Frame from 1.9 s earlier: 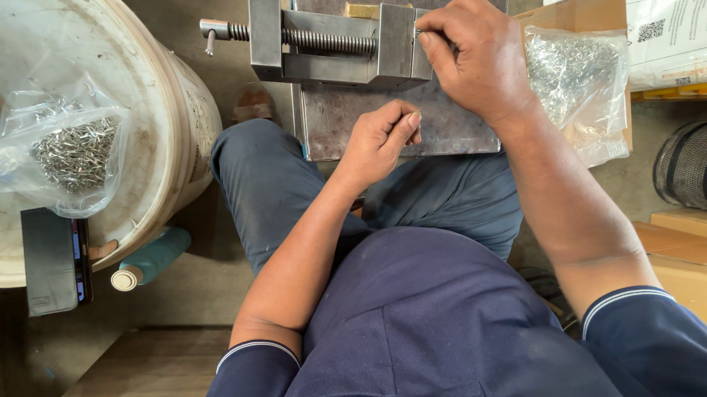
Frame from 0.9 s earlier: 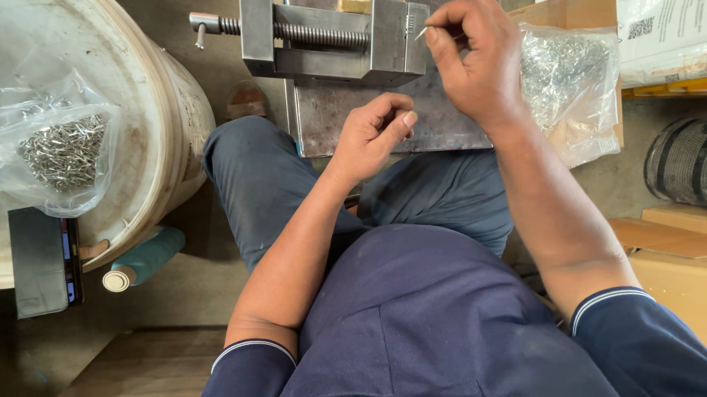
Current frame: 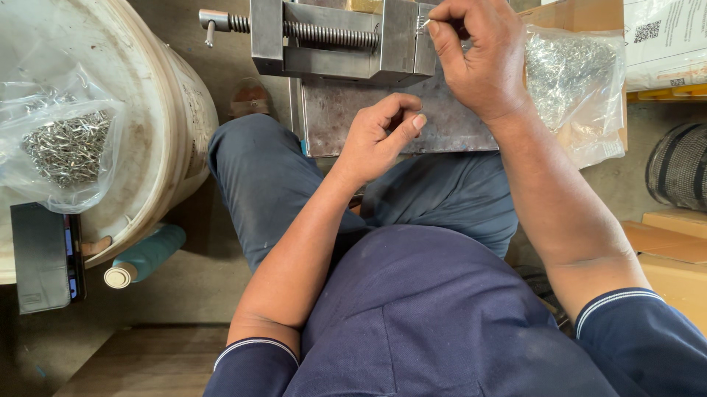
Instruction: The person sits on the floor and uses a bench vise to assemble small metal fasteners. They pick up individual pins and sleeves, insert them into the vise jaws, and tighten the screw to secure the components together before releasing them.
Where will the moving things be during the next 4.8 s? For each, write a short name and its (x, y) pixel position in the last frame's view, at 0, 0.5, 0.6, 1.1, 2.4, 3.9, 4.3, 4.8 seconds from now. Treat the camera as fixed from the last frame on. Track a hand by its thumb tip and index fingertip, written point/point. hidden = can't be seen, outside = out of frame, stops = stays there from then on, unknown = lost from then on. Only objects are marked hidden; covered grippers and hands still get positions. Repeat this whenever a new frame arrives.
small metal pin: hidden hidden hidden hidden (423, 115) (426, 21) (422, 23) hidden
left hand: (422, 120)/(420, 112) (422, 120)/(421, 112) (422, 121)/(421, 112) (418, 124)/(417, 114) (414, 114)/(414, 126) (421, 122)/(420, 111) stops
right hand: (435, 23)/(440, 25) (435, 27)/(439, 29) (434, 27)/(437, 28) (479, 44)/(481, 38) (427, 118)/(431, 112) (437, 22)/(442, 24) (440, 29)/(440, 27) (484, 70)/(489, 65)

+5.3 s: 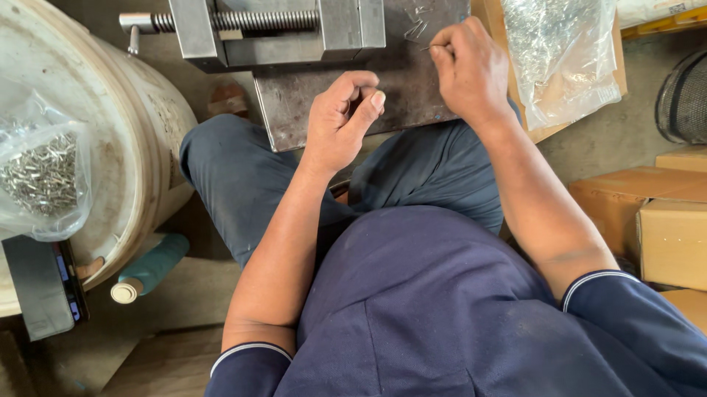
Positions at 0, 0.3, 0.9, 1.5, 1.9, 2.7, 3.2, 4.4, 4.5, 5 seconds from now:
small metal pin: (425, 49) (425, 49) (427, 51) (424, 49) (424, 55) (390, 90) outside hidden hidden hidden
small metal pin: hidden hidden hidden hidden hidden hidden hidden (408, 33) (408, 32) (409, 53)
left hand: (379, 98)/(376, 85) (380, 99)/(376, 88) (381, 100)/(377, 90) (381, 100)/(377, 91) (382, 100)/(378, 90) (382, 95)/(381, 103) (381, 95)/(379, 81) stops
right hand: (438, 47)/(441, 47) (445, 40)/(448, 35) (438, 53)/(435, 47) (437, 43)/(440, 39) (431, 57)/(437, 56) (398, 85)/(393, 91) outside (419, 30)/(421, 22) (416, 35)/(418, 25) (413, 50)/(417, 54)

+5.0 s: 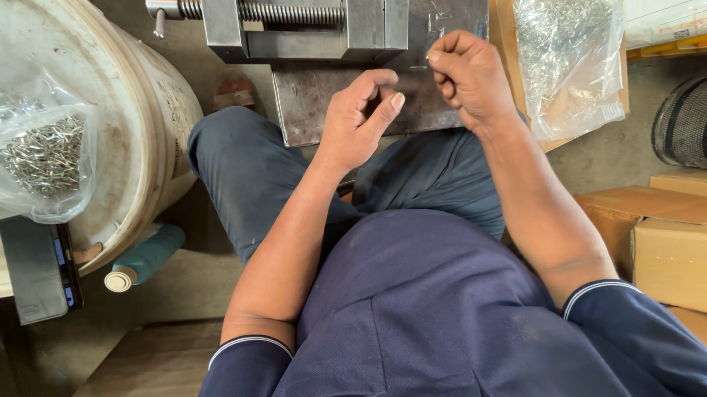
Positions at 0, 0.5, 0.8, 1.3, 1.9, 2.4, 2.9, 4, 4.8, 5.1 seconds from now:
small metal pin: (428, 57) (403, 86) (404, 85) outside hidden hidden hidden hidden hidden hidden
small metal pin: (419, 67) (419, 67) (419, 67) (419, 67) (419, 67) (417, 69) (413, 102) outside hidden hidden
right hand: (432, 54)/(436, 58) (415, 82)/(413, 80) (413, 79)/(417, 75) outside (439, 52)/(440, 46) (430, 75)/(428, 68) (427, 99)/(422, 100) outside (460, 39)/(462, 28) (452, 29)/(456, 23)

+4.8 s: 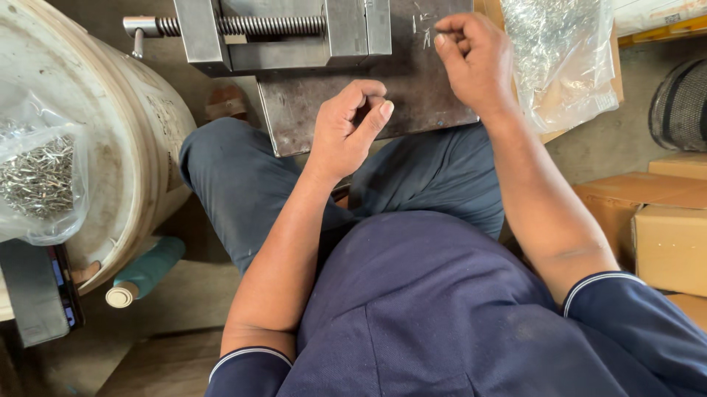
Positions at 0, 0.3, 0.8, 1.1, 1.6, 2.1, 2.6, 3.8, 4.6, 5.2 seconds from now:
small metal pin: (426, 39) (426, 39) (393, 93) (391, 92) (390, 69) (371, 5) hidden hidden hidden hidden
small metal pin: hidden hidden hidden hidden hidden hidden hidden (415, 81) (402, 102) (378, 23)
right hand: (443, 39)/(443, 28) (434, 30)/(437, 23) (402, 78)/(405, 75) (401, 90)/(401, 84) (397, 64)/(404, 59) (384, 4)/(388, 1) outside (425, 87)/(425, 79) (418, 96)/(416, 96) (394, 22)/(400, 23)

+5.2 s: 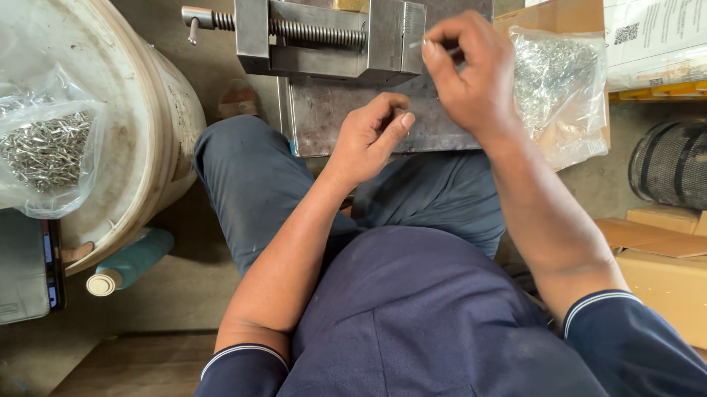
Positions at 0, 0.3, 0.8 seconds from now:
right hand: (431, 46)/(436, 47) (424, 32)/(427, 32) (459, 69)/(461, 62)

